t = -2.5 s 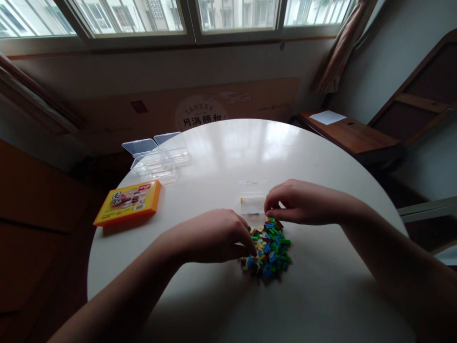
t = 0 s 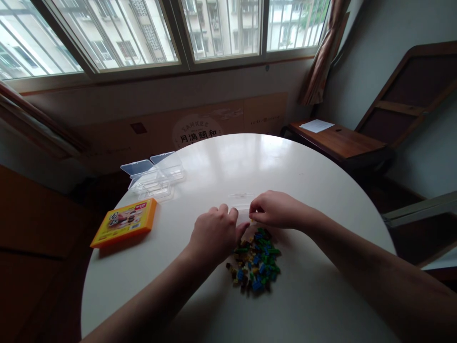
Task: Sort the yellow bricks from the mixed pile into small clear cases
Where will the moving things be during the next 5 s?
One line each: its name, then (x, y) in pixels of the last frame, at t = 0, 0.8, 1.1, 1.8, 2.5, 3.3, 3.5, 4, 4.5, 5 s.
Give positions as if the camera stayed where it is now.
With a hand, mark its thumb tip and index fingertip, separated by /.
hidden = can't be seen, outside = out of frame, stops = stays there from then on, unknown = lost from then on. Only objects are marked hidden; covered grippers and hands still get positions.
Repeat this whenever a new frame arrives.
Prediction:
left hand: (247, 223)/(232, 223) (243, 216)/(236, 214) (243, 222)/(231, 223) (241, 226)/(236, 227) (234, 225)/(237, 227) (238, 222)/(239, 223) (236, 221)/(236, 221) (233, 229)/(228, 219) (231, 228)/(228, 218) (232, 227)/(230, 213)
right hand: (253, 216)/(253, 220) (252, 216)/(250, 222) (255, 215)/(248, 219) (255, 217)/(245, 220) (248, 216)/(244, 220) (248, 215)/(242, 219) (249, 214)/(242, 218) (243, 215)/(242, 220) (243, 215)/(237, 218) (241, 216)/(233, 215)

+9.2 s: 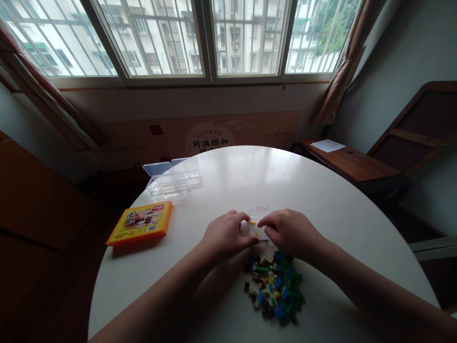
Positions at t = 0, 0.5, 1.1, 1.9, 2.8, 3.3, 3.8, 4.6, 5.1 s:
small yellow brick: (256, 234) (255, 232) (251, 230) (255, 223) stops

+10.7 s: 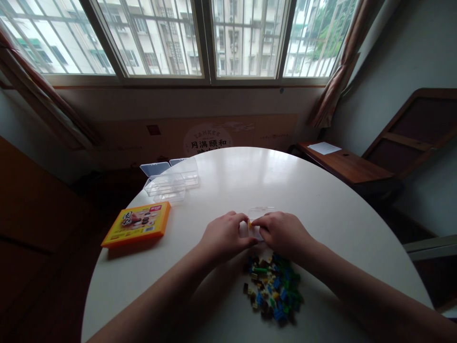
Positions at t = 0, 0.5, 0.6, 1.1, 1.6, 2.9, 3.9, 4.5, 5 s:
small yellow brick: hidden hidden hidden hidden hidden hidden (268, 232) (259, 228) (259, 226)
left hand: (256, 241)/(249, 227) (256, 241)/(249, 227) (256, 240)/(249, 227) (256, 239)/(249, 226) (256, 239)/(249, 226) (237, 195)/(227, 200) (243, 207)/(232, 217) (254, 233)/(246, 227) (254, 233)/(248, 227)
right hand: (261, 229)/(252, 229) (260, 229)/(252, 228) (261, 229)/(252, 228) (261, 228)/(251, 227) (264, 226)/(250, 225) (285, 289)/(294, 296) (272, 232)/(270, 235) (261, 227)/(259, 232) (265, 224)/(259, 227)

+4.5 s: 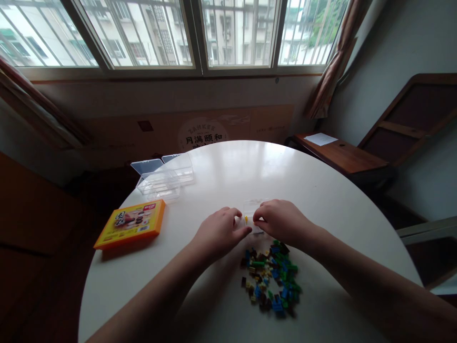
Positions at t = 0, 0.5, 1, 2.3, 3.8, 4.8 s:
left hand: (250, 228)/(243, 222) (251, 228)/(244, 222) (249, 230)/(240, 224) (251, 229)/(240, 230) (249, 244)/(233, 245) (240, 268)/(235, 271)
right hand: (257, 221)/(255, 226) (261, 219)/(255, 222) (259, 222)/(253, 224) (258, 220)/(254, 225) (282, 270)/(287, 289) (289, 262)/(277, 274)

